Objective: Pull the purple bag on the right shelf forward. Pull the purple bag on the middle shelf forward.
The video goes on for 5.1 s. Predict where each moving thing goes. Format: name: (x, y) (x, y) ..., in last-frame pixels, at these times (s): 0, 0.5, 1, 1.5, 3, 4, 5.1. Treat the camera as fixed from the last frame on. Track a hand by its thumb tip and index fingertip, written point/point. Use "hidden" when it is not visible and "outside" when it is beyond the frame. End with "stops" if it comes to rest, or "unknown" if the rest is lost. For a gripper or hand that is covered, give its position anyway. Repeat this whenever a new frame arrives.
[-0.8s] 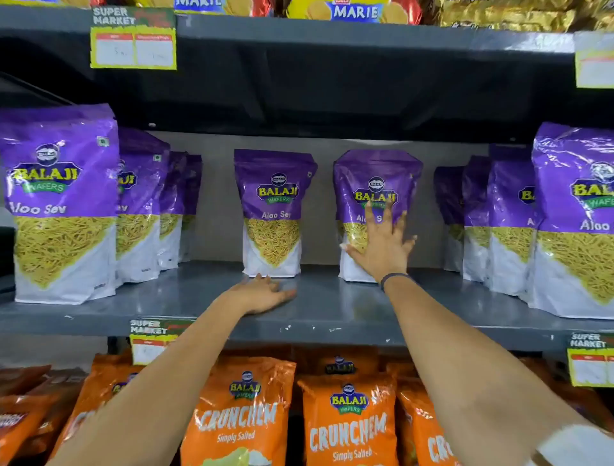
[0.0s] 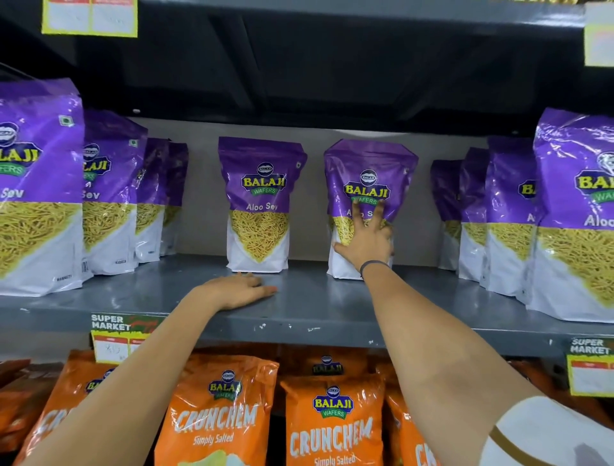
purple Balaji Aloo Sev bag: (368, 208) (371, 208) (377, 209) (386, 207) (400, 208) stops
left hand: (275, 288)/(263, 279) (272, 286)/(262, 279) (269, 284)/(262, 283) (270, 286)/(263, 280) (212, 264)/(208, 253) (192, 276)/(194, 278) (192, 277)/(193, 277)
right hand: (335, 243)/(357, 202) (337, 247)/(362, 201) (339, 252)/(367, 201) (344, 255)/(375, 199) (293, 226)/(330, 174) (229, 240)/(261, 194) (222, 243)/(254, 197)

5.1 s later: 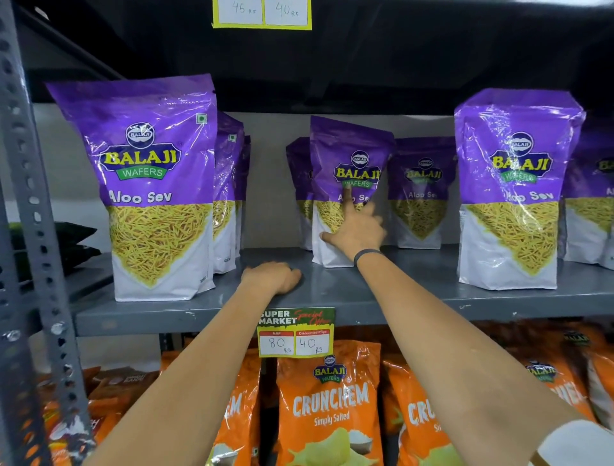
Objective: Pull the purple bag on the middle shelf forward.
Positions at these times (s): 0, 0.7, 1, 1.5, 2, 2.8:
purple Balaji Aloo Sev bag: (349, 192) (357, 192) (361, 190) (368, 189) stops
right hand: (320, 234)/(348, 187) (325, 239)/(358, 186) (328, 242)/(363, 185) (330, 247)/(370, 184) (333, 249)/(375, 181) (354, 262)/(376, 217)

